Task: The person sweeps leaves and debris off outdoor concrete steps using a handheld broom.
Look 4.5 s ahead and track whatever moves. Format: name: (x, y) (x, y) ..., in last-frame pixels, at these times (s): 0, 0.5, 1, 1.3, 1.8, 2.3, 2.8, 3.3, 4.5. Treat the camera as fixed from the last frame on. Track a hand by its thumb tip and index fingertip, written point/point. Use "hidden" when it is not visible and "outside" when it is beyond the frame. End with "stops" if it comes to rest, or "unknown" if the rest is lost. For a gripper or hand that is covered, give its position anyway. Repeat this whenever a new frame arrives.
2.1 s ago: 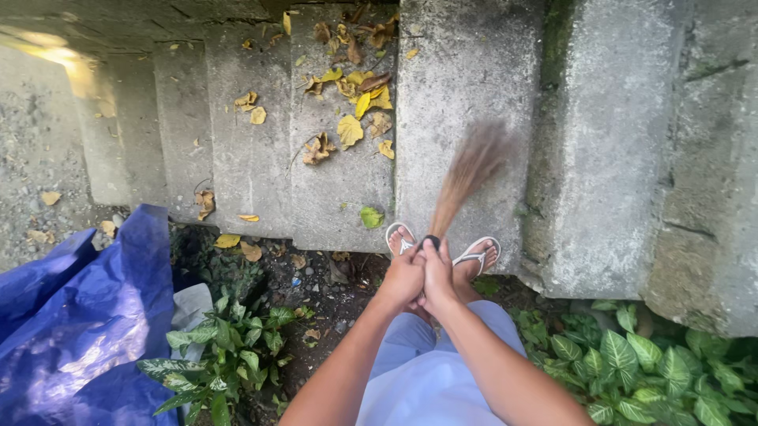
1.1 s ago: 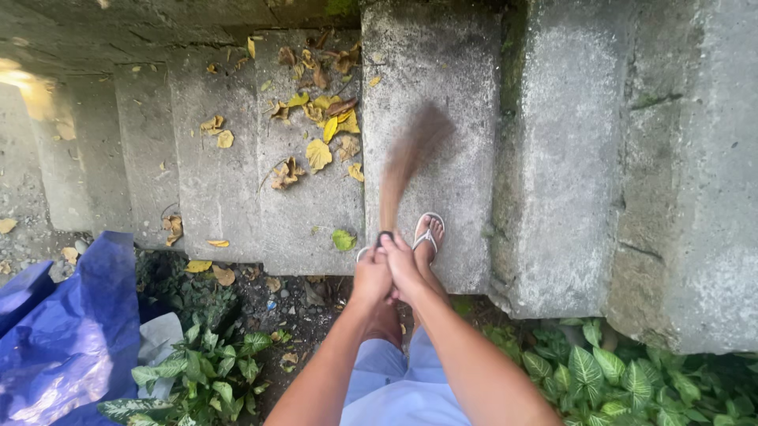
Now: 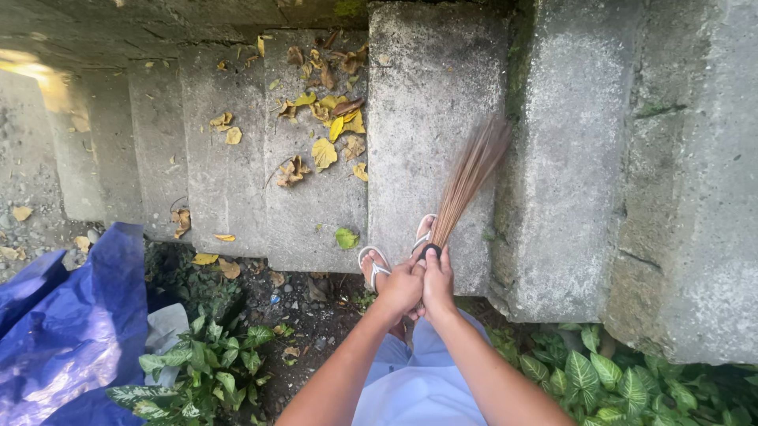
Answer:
stick broom with black band: (456, 201) (434, 201) (412, 200) (414, 210) (431, 191) (349, 187) (449, 195) (455, 152) (478, 154)
left hand: (421, 261)/(426, 245) (411, 269)/(410, 255) (404, 271)/(398, 255) (399, 259)/(407, 266) (412, 266)/(408, 253) (359, 242)/(365, 237) (431, 241)/(431, 236) (442, 234)/(437, 216) (460, 212)/(455, 205)
right hand: (429, 254)/(441, 243) (419, 255)/(427, 239) (407, 255)/(416, 236) (404, 248)/(400, 246) (416, 249)/(424, 233) (363, 232)/(370, 217) (439, 233)/(445, 224) (446, 208)/(461, 191) (459, 202)/(466, 193)

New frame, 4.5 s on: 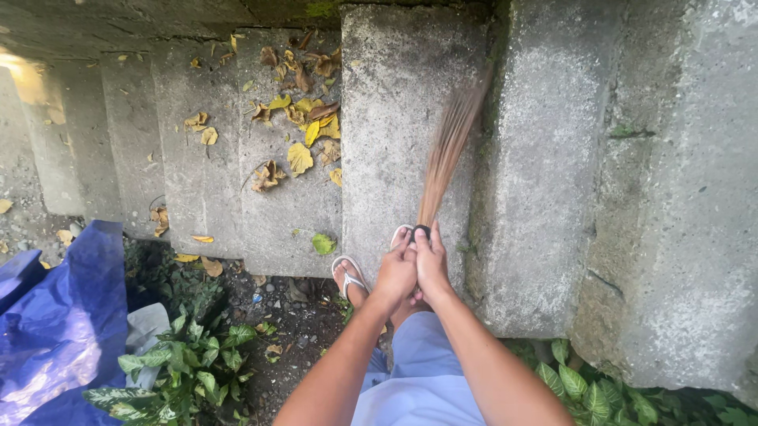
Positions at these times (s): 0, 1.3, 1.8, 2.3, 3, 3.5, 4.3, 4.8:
stick broom with black band: (437, 180) (346, 187) (400, 195) (296, 182) (322, 169) (422, 154) (404, 132) (408, 129)
left hand: (415, 242)/(413, 231) (345, 255)/(352, 243) (381, 268)/(381, 245) (299, 263)/(299, 245) (310, 255)/(313, 236) (394, 212)/(401, 209) (394, 214)/(390, 204) (395, 211)/(395, 200)
right hand: (416, 230)/(427, 217) (349, 237)/(361, 220) (387, 248)/(404, 233) (311, 244)/(326, 223) (330, 242)/(348, 224) (404, 203)/(421, 197) (396, 201)/(413, 180) (403, 197)/(416, 182)

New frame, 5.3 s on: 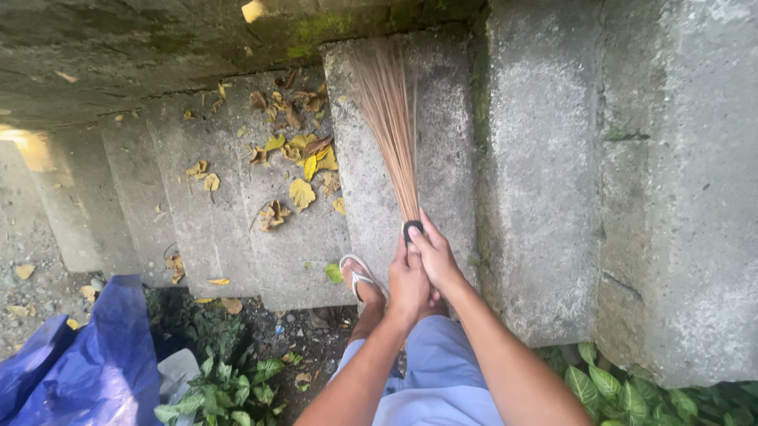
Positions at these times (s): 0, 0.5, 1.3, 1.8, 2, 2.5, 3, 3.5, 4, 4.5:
stick broom with black band: (400, 166) (404, 159) (427, 159) (429, 171) (412, 162) (401, 160) (401, 160) (407, 162) (371, 162) (366, 166)
left hand: (413, 250)/(407, 234) (413, 236)/(405, 221) (424, 224)/(415, 211) (423, 234)/(417, 217) (418, 244)/(414, 233) (420, 235)/(415, 221) (416, 234)/(411, 221) (418, 245)/(409, 226) (395, 233)/(391, 220) (375, 236)/(376, 223)
right hand: (411, 227)/(420, 202) (414, 223)/(425, 202) (427, 210)/(438, 194) (428, 227)/(433, 210) (422, 226)/(430, 204) (419, 218)/(425, 196) (417, 220)/(423, 198) (419, 224)/(428, 203) (392, 217)/(398, 193) (377, 223)/(387, 203)

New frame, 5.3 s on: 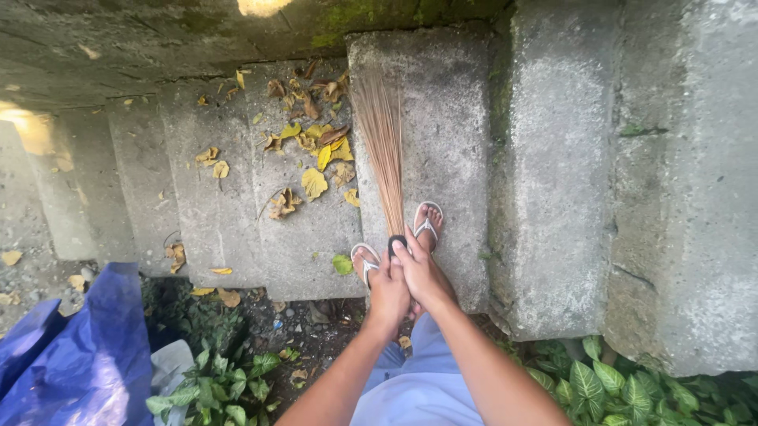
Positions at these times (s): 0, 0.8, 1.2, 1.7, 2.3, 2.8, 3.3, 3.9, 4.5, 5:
stick broom with black band: (390, 186) (357, 183) (392, 166) (429, 156) (418, 135) (369, 136) (416, 129) (460, 144) (426, 148) (391, 158)
left hand: (397, 259)/(399, 249) (362, 268)/(360, 247) (384, 231)/(382, 222) (415, 237)/(410, 224) (419, 215)/(410, 201) (399, 195)/(393, 185) (420, 191)/(415, 184) (431, 207)/(424, 185) (421, 219)/(416, 207) (401, 236)/(395, 223)
right hand: (396, 244)/(408, 222) (363, 248)/(375, 226) (385, 215)/(385, 209) (420, 219)/(433, 200) (422, 204)/(429, 186) (392, 184)/(394, 166) (421, 177)/(425, 164) (455, 200)/(465, 184) (426, 206)/(436, 187) (396, 216)/(404, 191)

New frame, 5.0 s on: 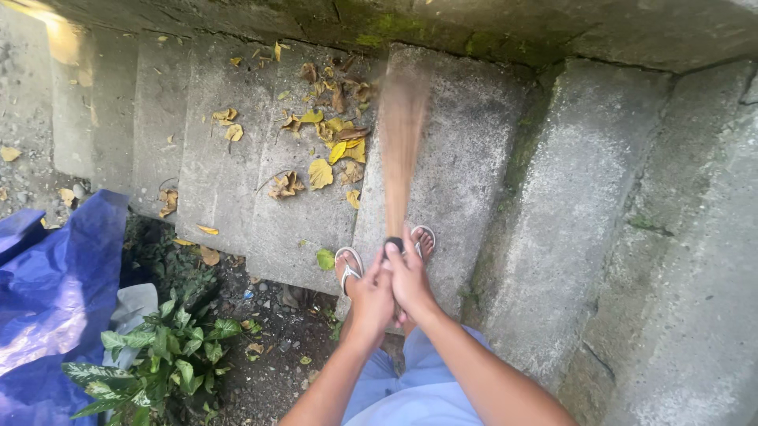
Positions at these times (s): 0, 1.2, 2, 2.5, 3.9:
stick broom with black band: (397, 187) (334, 170) (249, 248) (212, 285) (252, 287)
left hand: (384, 267)/(382, 251) (347, 236)/(346, 223) (269, 298)/(273, 299) (226, 332)/(235, 332) (274, 323)/(278, 327)
right hand: (385, 246)/(400, 222) (348, 219)/(362, 197) (352, 242)/(348, 223) (317, 270)/(328, 232) (329, 257)/(322, 242)

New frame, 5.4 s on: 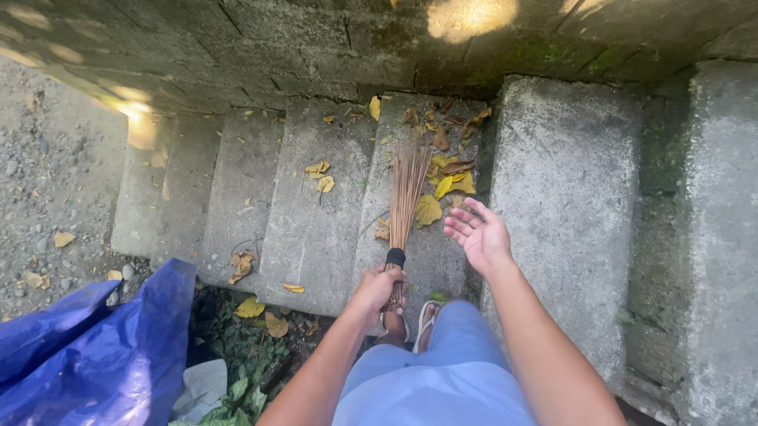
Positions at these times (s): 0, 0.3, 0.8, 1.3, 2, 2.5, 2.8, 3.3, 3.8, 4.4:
stick broom with black band: (402, 222) (412, 227) (455, 238) (372, 222) (409, 260) (404, 272) (367, 275) (370, 257) (362, 241) (364, 221)
round pale yellow leaf: (428, 209) (428, 209) (428, 209) (428, 209) (415, 213) (369, 167) stops
curled brown leaf with long stem: (384, 228) (384, 228) (384, 228) (384, 228) (384, 228) (384, 228) (371, 228) (301, 220) stops
large bright yellow leaf: (456, 183) (456, 183) (436, 174) (415, 164) (355, 152) stops
small tan dry leaf: (457, 207) (457, 207) (457, 207) (457, 207) (451, 204) (388, 152) stops
left hand: (403, 273)/(401, 275) (414, 274)/(413, 282) (448, 279)/(455, 287) (372, 259)/(372, 269) (399, 287)/(401, 300) (387, 305)/(391, 316) (357, 307)/(359, 318) (354, 300)/(356, 297) (353, 272)/(353, 277) (351, 264)/(351, 250)
right hand: (478, 205)/(467, 201) (483, 226)/(473, 223) (454, 275)/(448, 270) (401, 265)/(405, 257) (403, 286)/(402, 281) (392, 302)/(403, 293) (358, 302)/(355, 296) (362, 292)/(372, 278) (360, 273)/(366, 266) (371, 252)/(383, 245)

